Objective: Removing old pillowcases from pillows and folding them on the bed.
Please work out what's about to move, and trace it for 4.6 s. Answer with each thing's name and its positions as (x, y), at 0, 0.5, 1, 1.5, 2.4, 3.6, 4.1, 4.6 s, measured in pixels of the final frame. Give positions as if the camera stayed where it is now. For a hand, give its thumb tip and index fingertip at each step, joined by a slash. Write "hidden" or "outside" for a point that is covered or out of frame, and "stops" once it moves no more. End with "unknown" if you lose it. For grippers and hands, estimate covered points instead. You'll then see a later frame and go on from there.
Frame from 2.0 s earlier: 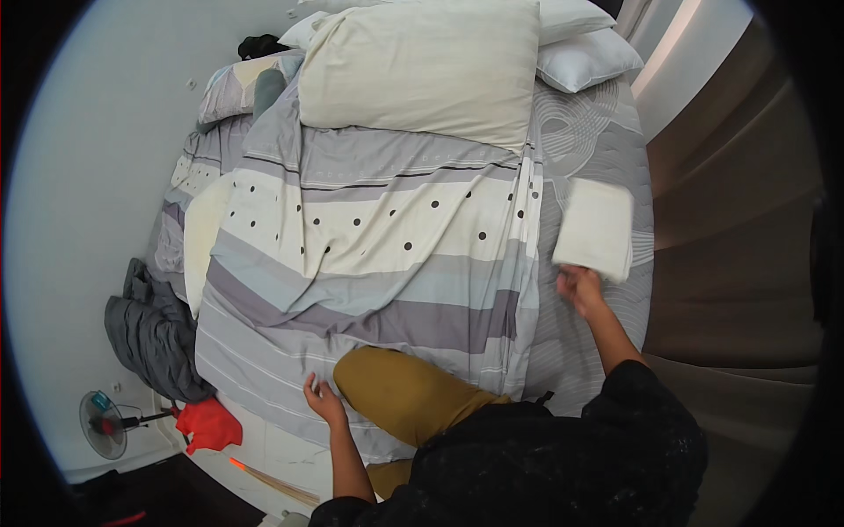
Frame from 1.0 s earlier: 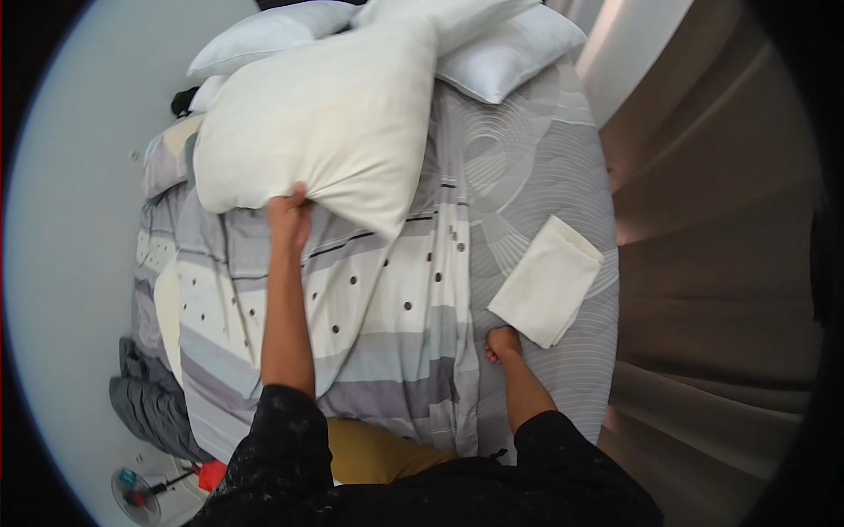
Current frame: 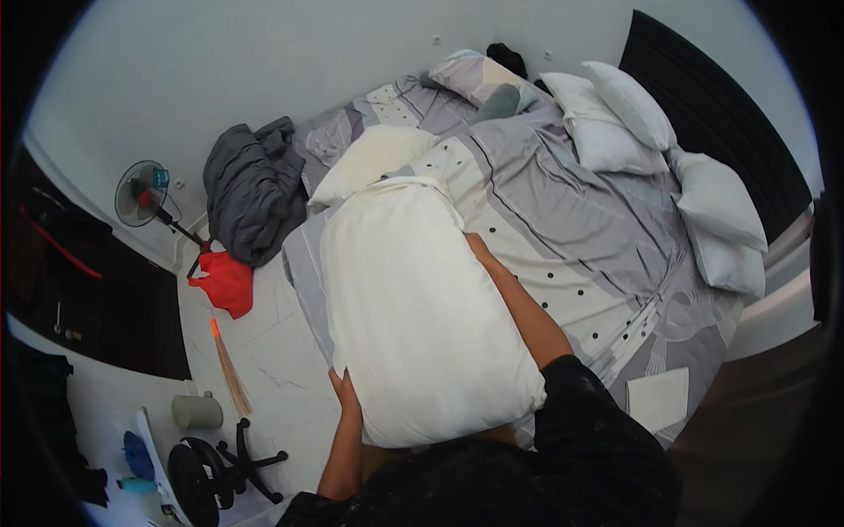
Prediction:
stained yellowish pillow: (422, 316) (436, 125) (525, 284) (518, 296) (507, 293) (446, 373) (455, 400) (471, 368)
cream pillowcase: (422, 316) (445, 140) (525, 251) (523, 257) (516, 255) (515, 304) (511, 319) (528, 308)
left hand: (346, 364)/(344, 357) (341, 246)/(351, 223) (492, 352)/(480, 334) (454, 317)/(426, 298) (409, 302)/(402, 302) (420, 256)/(422, 253) (382, 474)/(382, 449) (386, 387)/(405, 371)
right hand: (454, 223)/(452, 237) (519, 148)/(518, 140) (527, 313)/(531, 303) (469, 363)/(473, 338) (505, 326)/(526, 334) (505, 476)/(538, 472) (538, 439)/(536, 419) (548, 367)/(542, 368)

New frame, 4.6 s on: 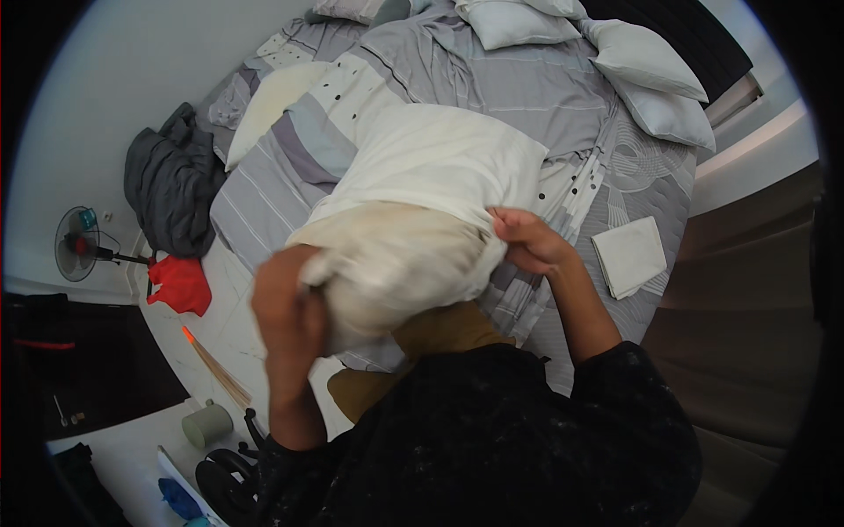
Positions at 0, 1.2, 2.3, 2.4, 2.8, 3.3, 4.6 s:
stained yellowish pillow: (402, 244) (359, 204) (376, 269) (355, 270) (359, 278) (304, 300) (304, 218)
cream pillowcase: (442, 161) (424, 183) (415, 245) (411, 231) (417, 234) (329, 283) (329, 203)
left hand: (310, 284)/(321, 258) (244, 164)/(231, 156) (326, 240)/(294, 235) (365, 296)/(333, 296) (400, 336)/(385, 345) (185, 356)/(186, 344) (112, 269)/(145, 278)
right hand: (489, 222)/(484, 226) (397, 95)/(417, 98) (422, 156)/(426, 144) (444, 218)/(457, 209) (469, 291)/(483, 331) (492, 147)/(481, 226) (554, 43)/(582, 67)

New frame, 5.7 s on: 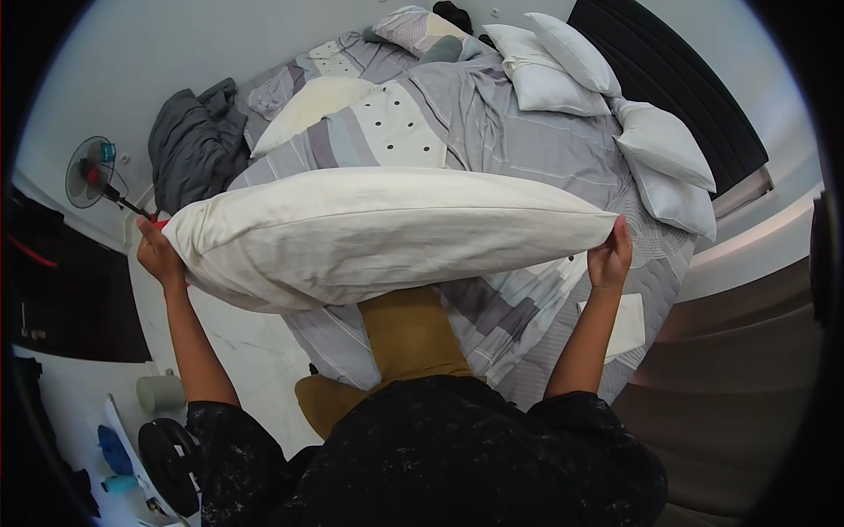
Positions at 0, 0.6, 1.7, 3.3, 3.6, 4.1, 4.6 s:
stained yellowish pillow: (376, 235) (293, 256) (337, 225) (343, 233) (357, 219) (363, 222) (294, 226)
cream pillowcase: (396, 235) (434, 214) (416, 196) (366, 224) (375, 213) (388, 214) (443, 201)
left hand: (141, 216)/(167, 233) (92, 247)/(127, 263) (348, 203)/(349, 207) (199, 238)/(195, 232) (186, 205)/(186, 209) (153, 208)/(152, 203) (141, 192)/(138, 188)
right hand: (626, 218)/(608, 211) (700, 174)/(695, 170) (391, 297)/(389, 295) (557, 165)/(559, 152) (580, 148)/(583, 163) (610, 127)/(611, 144) (674, 163)/(666, 168)

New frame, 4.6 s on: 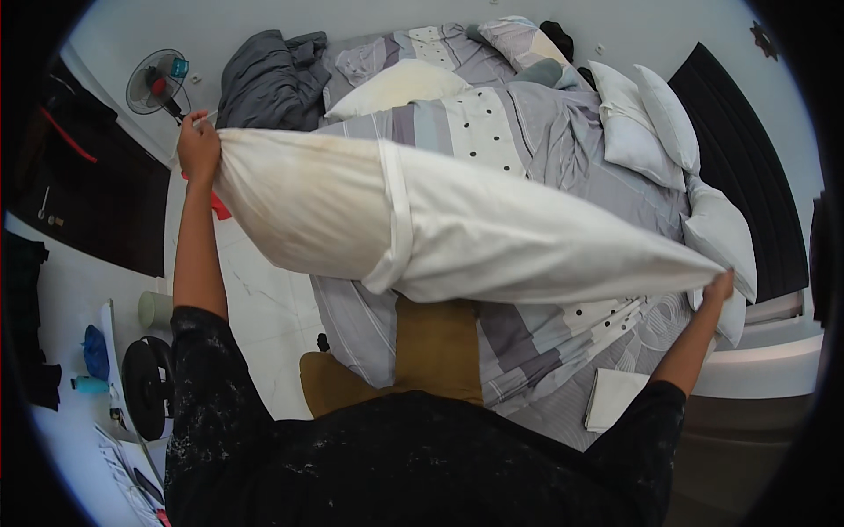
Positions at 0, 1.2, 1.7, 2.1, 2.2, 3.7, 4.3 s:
stained yellowish pillow: (363, 211) (376, 189) (388, 213) (388, 215) (394, 207) (445, 222) (415, 315)
cream pillowcase: (521, 237) (475, 190) (479, 219) (489, 231) (484, 227) (627, 291) (554, 333)
left hand: (205, 121)/(202, 115) (362, 213)/(369, 219) (359, 141)/(348, 131) (377, 222)/(361, 210) (378, 204)/(361, 199) (269, 142)/(263, 146) (305, 226)/(301, 226)
right hand: (730, 265)/(721, 266) (513, 246)/(502, 257) (625, 249)/(590, 259) (612, 232)/(584, 236) (606, 234)/(578, 241) (722, 331)/(721, 330) (629, 269)/(631, 269)

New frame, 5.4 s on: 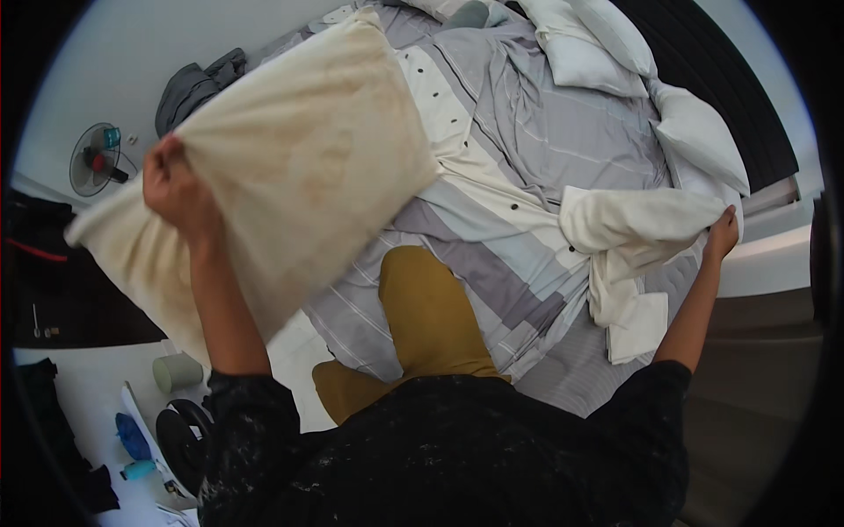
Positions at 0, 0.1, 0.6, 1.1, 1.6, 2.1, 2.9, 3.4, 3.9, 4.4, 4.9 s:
stained yellowish pillow: (277, 184) (245, 159) (373, 209) (372, 208) (301, 49) (353, 58) stops
cream pillowcase: (626, 237) (627, 234) (580, 248) (581, 246) (581, 246) (587, 248) (490, 252) (558, 267) (493, 152) (350, 179) (422, 120)
left hand: (164, 144)/(178, 144) (169, 120)/(181, 123) (360, 333)/(360, 332) (303, 307)/(298, 301) (201, 156)/(200, 147) (356, 331)/(358, 329) (397, 371)/(420, 342) (368, 200)/(374, 188) (238, 40)/(250, 43) outside (253, 69)/(258, 73)
right hand: (730, 206)/(720, 208) (717, 204)/(705, 205) (608, 215)/(613, 227) (425, 228)/(430, 224) (396, 62)/(407, 60) (572, 210)/(576, 225) (452, 364)/(437, 353) (676, 179)/(689, 176) (681, 62)/(686, 54) outside unknown

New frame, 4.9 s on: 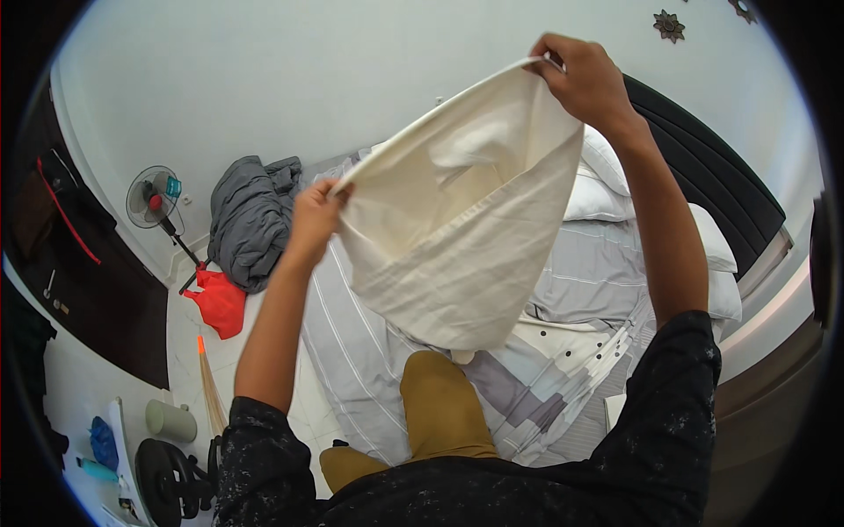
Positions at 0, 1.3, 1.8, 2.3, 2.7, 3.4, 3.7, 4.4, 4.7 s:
cream pillowcase: (462, 224) (454, 251) (493, 263) (533, 256) (501, 258) (459, 255) (441, 195) (400, 200) (378, 153)
left hand: (355, 187)/(356, 190) (270, 144)/(269, 154) (449, 255)/(455, 227) (461, 291)/(463, 266) (364, 226)/(357, 203) (294, 190)/(287, 191) (231, 105)/(237, 108) (244, 80)/(246, 87) (197, 71)/(205, 69)
right hand: (532, 60)/(541, 60) (581, 121)/(583, 115) (565, 112)/(562, 108) (659, 111)/(657, 112) (680, 179)/(663, 185) (648, 181)/(648, 176) (655, 85)/(648, 79) (545, 47)/(543, 51) (588, 34)/(580, 30)

